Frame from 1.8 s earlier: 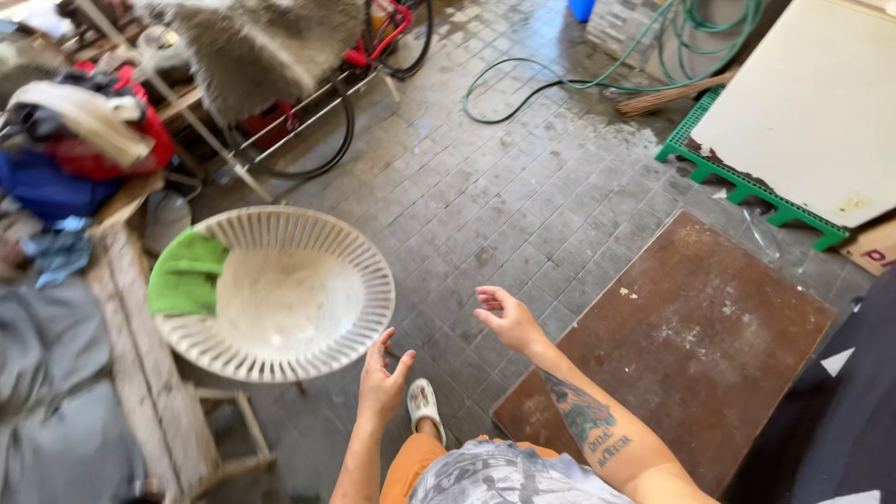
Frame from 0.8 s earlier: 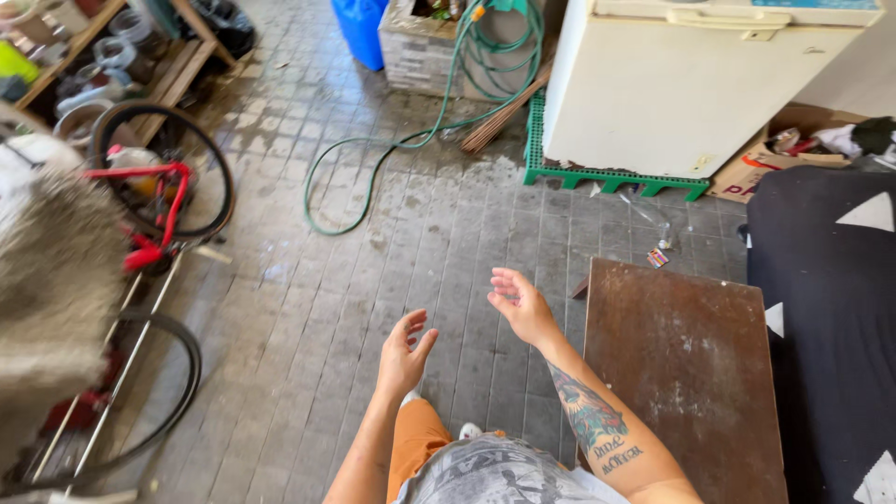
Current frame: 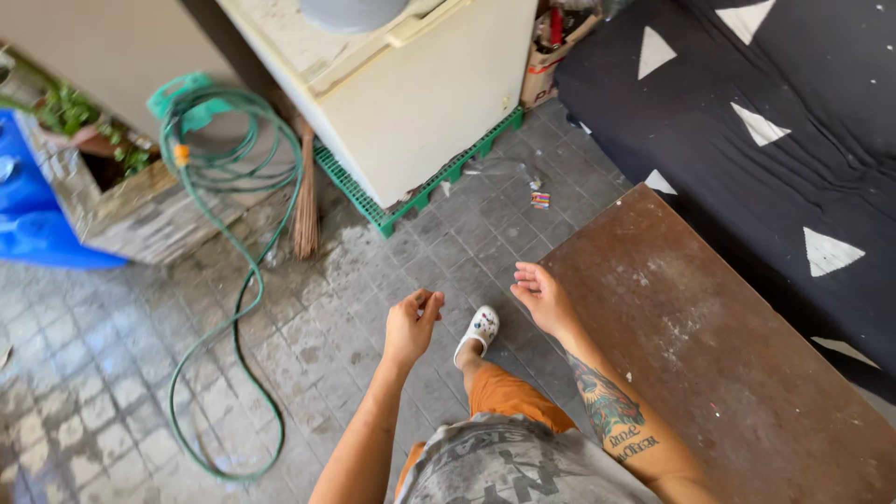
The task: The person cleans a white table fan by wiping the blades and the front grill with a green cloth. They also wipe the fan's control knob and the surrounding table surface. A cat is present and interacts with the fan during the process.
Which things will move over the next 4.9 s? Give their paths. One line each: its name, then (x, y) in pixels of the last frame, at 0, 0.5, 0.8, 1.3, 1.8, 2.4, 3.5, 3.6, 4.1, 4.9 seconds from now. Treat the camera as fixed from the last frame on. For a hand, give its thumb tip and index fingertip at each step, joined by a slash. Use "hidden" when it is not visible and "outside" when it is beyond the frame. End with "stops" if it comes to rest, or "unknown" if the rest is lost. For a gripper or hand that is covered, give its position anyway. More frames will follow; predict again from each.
colorful striped packet: (539, 200) (539, 200) (539, 200) (539, 200) (539, 200) (587, 222) (569, 206) (571, 192) (491, 152) hidden
clear plastic wrapper: (504, 169) (504, 169) (504, 169) (504, 169) (504, 169) (558, 188) (546, 161) (541, 154) (466, 136) (261, 219)
left hand: (438, 295)/(437, 299) (483, 179)/(469, 151) (512, 148)/(507, 124) (534, 173)/(534, 158) (550, 189)/(552, 180) (552, 192)/(555, 180) (546, 169)/(555, 161) (537, 165)/(545, 158) (475, 147)/(478, 137) (275, 211)/(261, 207)
right hand: (514, 289)/(518, 267) (535, 187)/(548, 170) (557, 179)/(574, 170) (559, 195)/(570, 199) (575, 223)/(587, 225) (590, 219)/(601, 222) (577, 205)/(576, 207) (577, 196)/(577, 196) (498, 145)/(498, 146) (269, 219)/(264, 217)

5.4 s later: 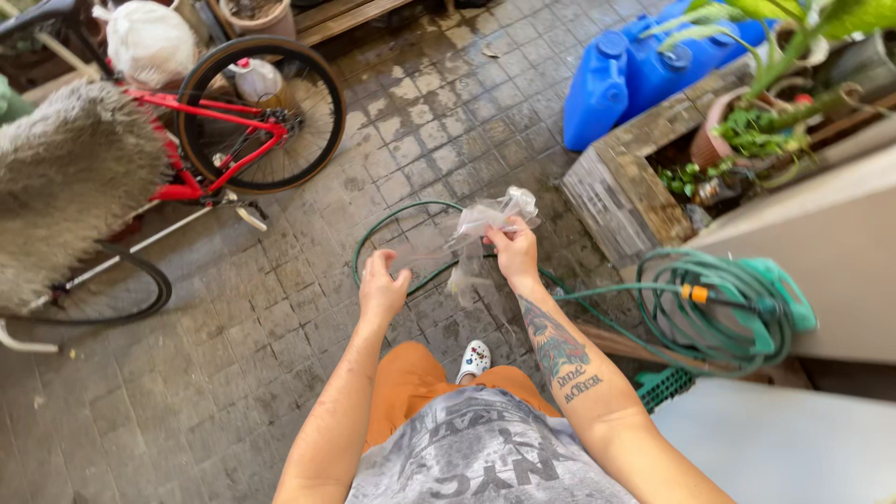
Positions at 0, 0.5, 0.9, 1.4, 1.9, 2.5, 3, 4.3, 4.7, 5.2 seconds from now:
clear plastic wrapper: (483, 228) (486, 115) (495, 77) (505, 47) outside outside outside outside outside (510, 1)
black trash bag: hidden outside outside outside outside outside outside (476, 27) (483, 50) (496, 27)
left hand: (408, 270)/(394, 252) (459, 177)/(426, 149) (454, 113)/(453, 111) (483, 56)/(475, 53) outside outside outside (490, 8)/(483, 7) (490, 29)/(485, 31) (493, 21)/(488, 19)
right hand: (488, 227)/(492, 226) (489, 118)/(496, 115) (515, 78)/(524, 75) (512, 65)/(516, 63) (559, 12)/(562, 11) outside outside outside outside (518, 4)/(517, 2)

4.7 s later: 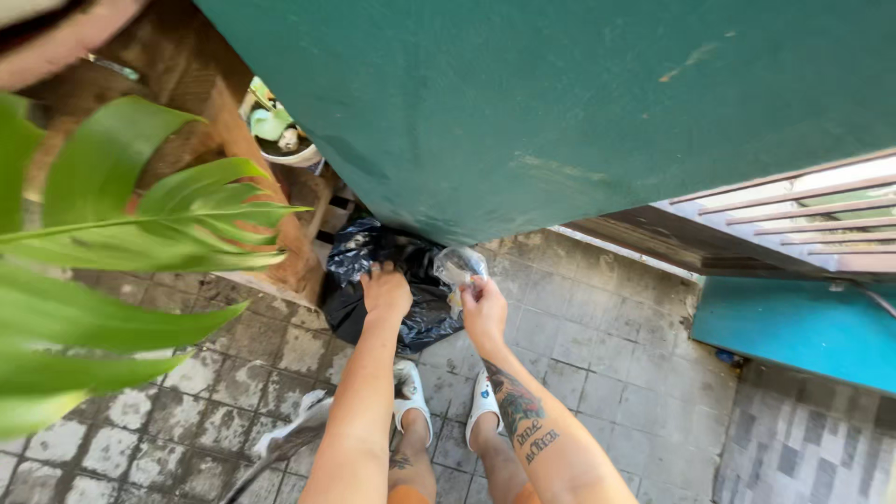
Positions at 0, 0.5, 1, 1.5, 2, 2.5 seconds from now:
clear plastic wrapper: (459, 267) (478, 271) (475, 274) hidden hidden hidden
black trash bag: (392, 284) (440, 273) (467, 256) (462, 237) (415, 222) (415, 222)
left hand: (405, 283)/(403, 271) (391, 300)/(396, 279) (430, 272)/(434, 249) (437, 300)/(435, 268) (392, 313)/(373, 286) (200, 468)/(222, 463)
right hand: (468, 285)/(475, 281) (492, 284)/(498, 276) (478, 249)/(480, 242) (509, 257)/(511, 243) (439, 265)/(436, 248) (233, 392)/(222, 382)

